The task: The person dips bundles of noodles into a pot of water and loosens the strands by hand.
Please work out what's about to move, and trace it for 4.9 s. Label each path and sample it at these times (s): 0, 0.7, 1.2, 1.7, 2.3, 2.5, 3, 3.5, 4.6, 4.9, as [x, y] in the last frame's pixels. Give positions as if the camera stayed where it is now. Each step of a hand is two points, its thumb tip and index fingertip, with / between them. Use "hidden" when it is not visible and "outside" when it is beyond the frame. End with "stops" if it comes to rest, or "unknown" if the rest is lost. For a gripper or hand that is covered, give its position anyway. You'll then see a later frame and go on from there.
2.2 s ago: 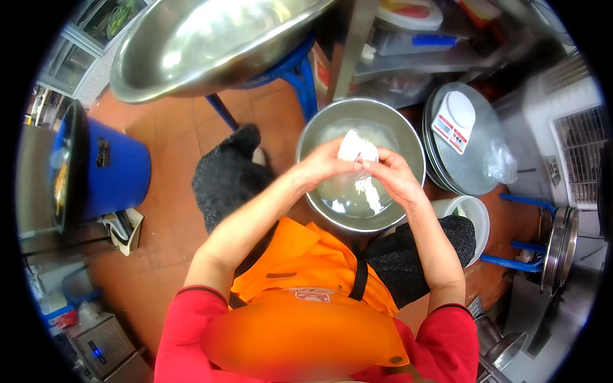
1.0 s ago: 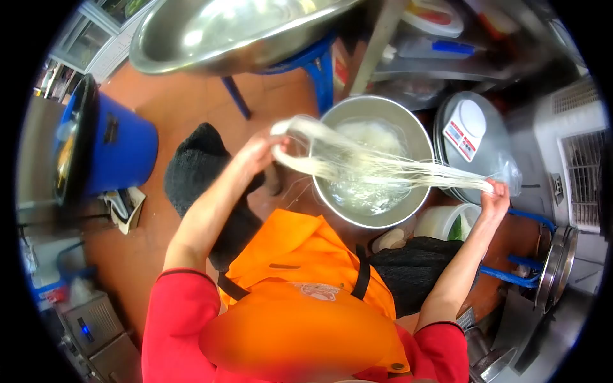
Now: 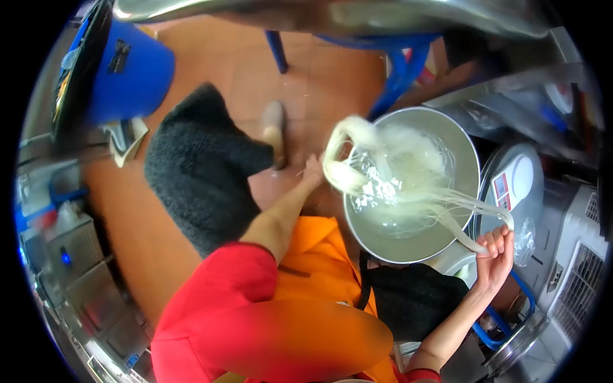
white noodle bundle: [479, 211] [489, 213] [465, 226] [468, 235] [484, 237] [475, 244] [512, 228] hidden [490, 220] [491, 223]
left hand: [329, 168]/[322, 158] [322, 185]/[321, 172] [310, 197]/[311, 189] [370, 250]/[369, 241] [426, 203]/[429, 174] [458, 270]/[512, 239] [516, 248]/[513, 227] unknown
right hand: [512, 231]/[506, 231] [509, 235]/[502, 232] [512, 243]/[504, 241] [512, 242]/[505, 239] [495, 246]/[491, 235] [470, 250]/[464, 236] [482, 250]/[476, 241] [479, 235]/[469, 227] [523, 223]/[521, 216] [483, 222]/[472, 208]

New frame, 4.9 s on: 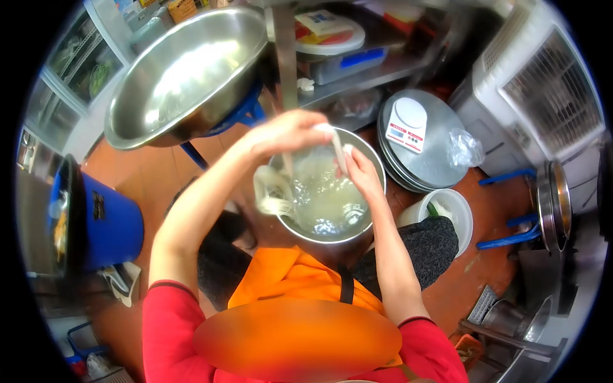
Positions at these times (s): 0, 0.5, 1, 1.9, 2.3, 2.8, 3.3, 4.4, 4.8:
white noodle bundle: [335, 144] [368, 133] [346, 162] [345, 162] [347, 163] [346, 155] [386, 135] [360, 162] [364, 134]
left hand: [332, 135]/[327, 137] [345, 183]/[345, 186] [334, 155]/[340, 155] [335, 161]/[334, 156] [347, 169]/[357, 152] [345, 150]/[349, 139] [344, 197]/[344, 176] [346, 160]/[350, 155] [347, 150]/[356, 145]
right hand: [348, 152]/[340, 154] [408, 105]/[383, 94] [362, 151]/[335, 156] [337, 166]/[334, 165] [350, 156]/[347, 163] [338, 178]/[338, 155] [381, 147]/[376, 139] [350, 170]/[345, 160] [356, 149]/[352, 142]

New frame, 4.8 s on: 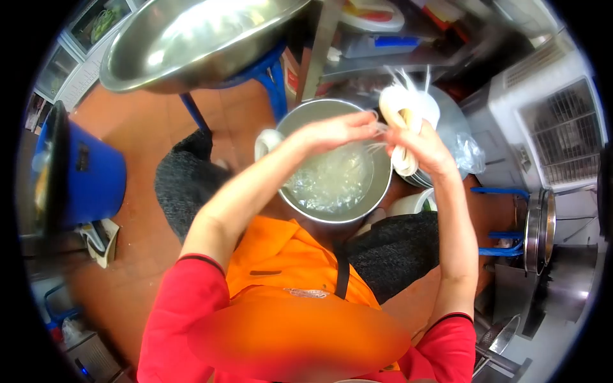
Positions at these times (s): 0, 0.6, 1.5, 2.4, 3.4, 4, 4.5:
white noodle bundle: [400, 120] [391, 107] [401, 116] [343, 157] [356, 106] [342, 143] [367, 106]
left hand: [376, 131]/[383, 128] [357, 147]/[355, 150] [345, 154]/[349, 143] [352, 138]/[344, 140] [363, 111]/[365, 110] [356, 130]/[350, 132] [363, 107]/[366, 111]
right hand: [390, 134]/[384, 125] [408, 120]/[410, 111] [395, 126]/[390, 110] [359, 159]/[356, 154] [359, 131]/[365, 103] [361, 144]/[355, 134] [371, 121]/[372, 99]

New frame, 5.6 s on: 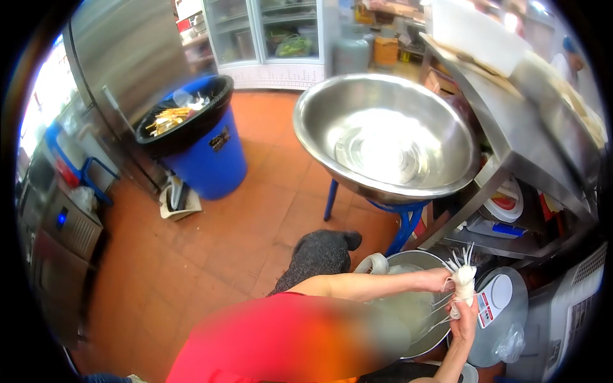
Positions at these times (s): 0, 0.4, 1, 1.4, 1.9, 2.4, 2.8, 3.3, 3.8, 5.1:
white noodle bundle: [464, 285] [454, 282] [454, 283] [456, 286] [473, 287] [513, 310] [506, 283] stops
left hand: [454, 287]/[453, 289] [448, 298]/[443, 302] [440, 302]/[448, 296] [441, 305]/[447, 306] [419, 309]/[420, 308] [406, 312]/[407, 312] [410, 306]/[409, 306] [409, 309]/[409, 309] [405, 312]/[404, 312] [404, 312]/[411, 308]
right hand: [456, 302]/[464, 285] [454, 297]/[468, 284] [448, 301]/[459, 289] [447, 299]/[461, 291] [462, 302]/[477, 291] [505, 320]/[516, 314] [501, 292]/[509, 287] [502, 297]/[513, 286] [512, 296]/[523, 284] [502, 296]/[513, 287]

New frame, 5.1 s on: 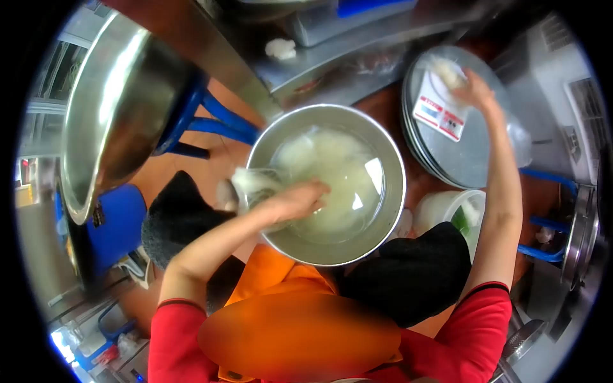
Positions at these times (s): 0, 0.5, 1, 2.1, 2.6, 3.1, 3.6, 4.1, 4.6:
white noodle bundle: [447, 74] [465, 82] [496, 187] [398, 221] [379, 194] [342, 242] [383, 212] [372, 239] [377, 226]
left hand: [321, 205]/[327, 191] [358, 190]/[362, 161] [359, 214]/[361, 210] [298, 153]/[305, 162] [367, 219]/[384, 208] [355, 207]/[351, 208] [378, 214]/[374, 221] [371, 201]/[375, 202] [387, 216]/[386, 218]
right hand: [455, 90]/[463, 72] [464, 94]/[467, 85] [489, 212]/[492, 175] [402, 266]/[387, 201] [391, 215]/[381, 179] [379, 235]/[362, 217] [403, 206]/[400, 180] [401, 229]/[396, 207] [413, 237]/[413, 206]

